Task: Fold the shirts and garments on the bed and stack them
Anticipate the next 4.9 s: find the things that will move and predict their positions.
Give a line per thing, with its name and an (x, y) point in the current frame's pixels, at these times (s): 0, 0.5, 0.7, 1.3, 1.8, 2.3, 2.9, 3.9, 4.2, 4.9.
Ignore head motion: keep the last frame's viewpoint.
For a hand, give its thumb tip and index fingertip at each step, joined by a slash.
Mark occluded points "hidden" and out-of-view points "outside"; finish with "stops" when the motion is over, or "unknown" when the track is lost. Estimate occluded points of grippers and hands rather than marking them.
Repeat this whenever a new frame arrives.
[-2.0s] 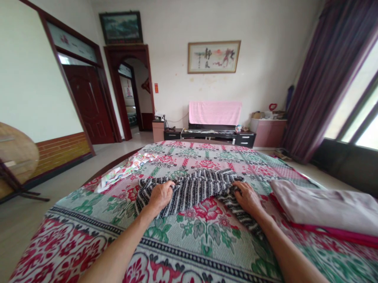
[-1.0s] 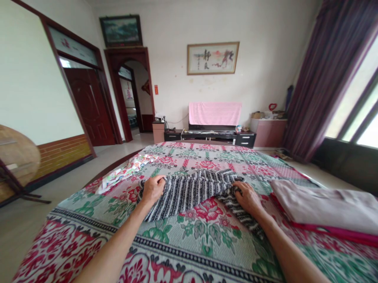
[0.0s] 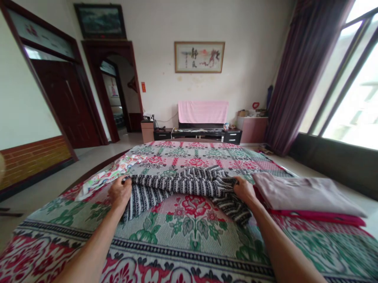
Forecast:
black and white striped sweater: (185, 186) (184, 187) (184, 188) (183, 184) (184, 204) (185, 130) (182, 168) (181, 182) stops
left hand: (129, 178)/(127, 176) (131, 182)/(132, 179) (132, 183)/(132, 179) (134, 178)/(134, 177) (122, 190)/(128, 188) (124, 96)/(121, 95) (132, 173)/(134, 172) (119, 184)/(121, 183) (133, 184)/(135, 186) (136, 190)/(138, 191)
right hand: (238, 186)/(232, 178) (222, 185)/(212, 176) (218, 189)/(211, 181) (228, 176)/(225, 178) (266, 197)/(260, 201) (249, 95)/(246, 94) (221, 189)/(215, 187) (233, 179)/(234, 178) (230, 180)/(232, 179) (226, 183)/(221, 180)

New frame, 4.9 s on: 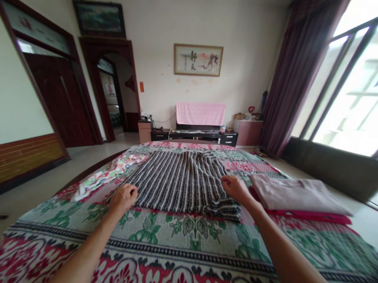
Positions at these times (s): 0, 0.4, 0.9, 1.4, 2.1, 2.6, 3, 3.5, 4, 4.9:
left hand: (135, 190)/(137, 191) (135, 190)/(136, 191) (134, 190)/(136, 191) (130, 189)/(132, 188) (118, 190)/(121, 187) (117, 187)/(118, 188) (126, 178)/(126, 182) (129, 177)/(130, 180) (135, 178)/(141, 178) (131, 175)/(135, 174)
right hand: (225, 184)/(220, 181) (216, 202)/(218, 208) (220, 192)/(219, 195) (217, 189)/(215, 191) (201, 203)/(199, 195) (201, 202)/(199, 198) stops

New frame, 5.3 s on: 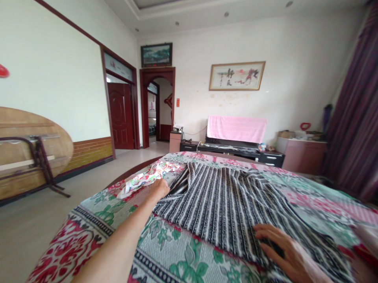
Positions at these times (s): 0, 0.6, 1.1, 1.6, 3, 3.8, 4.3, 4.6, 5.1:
left hand: (167, 187)/(167, 190) (166, 188)/(170, 188) (181, 187)/(181, 189) (166, 185)/(166, 188) unknown
right hand: (261, 244)/(255, 238) (261, 242)/(256, 238) (261, 244)/(256, 239) (261, 243)/(255, 238) (260, 244)/(255, 239) (255, 231)/(246, 217) (257, 247)/(246, 224) (260, 250)/(248, 225) (258, 245)/(247, 225)

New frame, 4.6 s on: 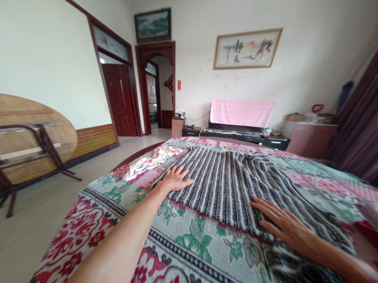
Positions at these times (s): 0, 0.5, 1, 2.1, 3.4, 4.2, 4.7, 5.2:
black and white striped sweater: (226, 186) (227, 187) (231, 188) (228, 188) (227, 188) (228, 186) (231, 186) (238, 189)
right hand: (262, 226)/(251, 204) (261, 221)/(251, 204) (262, 223)/(251, 204) (286, 182)/(285, 176) (273, 180)/(270, 180) (304, 213)/(291, 206) (291, 234)/(276, 221) (287, 268)/(265, 223)

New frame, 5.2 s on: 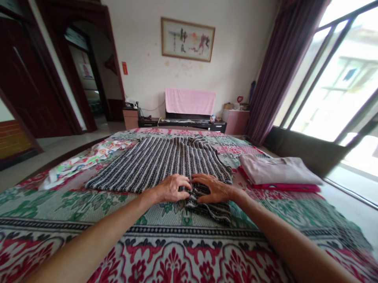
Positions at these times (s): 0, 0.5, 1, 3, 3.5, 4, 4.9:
left hand: (187, 194)/(191, 192) (178, 196)/(183, 188) (112, 192)/(117, 186) (126, 152)/(120, 150) (114, 164)/(114, 156) (115, 161)/(116, 154) (116, 161)/(113, 158)
right hand: (198, 204)/(190, 183) (201, 196)/(194, 181) (227, 206)/(215, 200) (213, 151)/(214, 155) (215, 162)/(212, 159) (214, 166)/(212, 161) (218, 167)/(218, 165)

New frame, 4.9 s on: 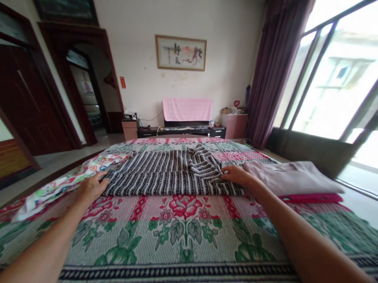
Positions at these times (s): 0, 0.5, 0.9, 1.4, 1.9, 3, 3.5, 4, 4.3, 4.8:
black and white striped sweater: (174, 173) (173, 173) (173, 173) (172, 173) (171, 173) (169, 171) (168, 186) (165, 193) (168, 189) (168, 188)
left hand: (108, 178)/(106, 174) (108, 178)/(106, 174) (107, 178)/(106, 175) (106, 181)/(106, 175) (105, 180)/(106, 173) (108, 187)/(118, 184) unknown
right hand: (221, 177)/(220, 175) (223, 174)/(224, 177) (227, 183)/(228, 180) (211, 170)/(208, 170) (190, 175)/(188, 171) (211, 185)/(198, 184) (221, 195)/(208, 203) (183, 187)/(177, 188) (172, 185)/(168, 187) (173, 186)/(169, 189)

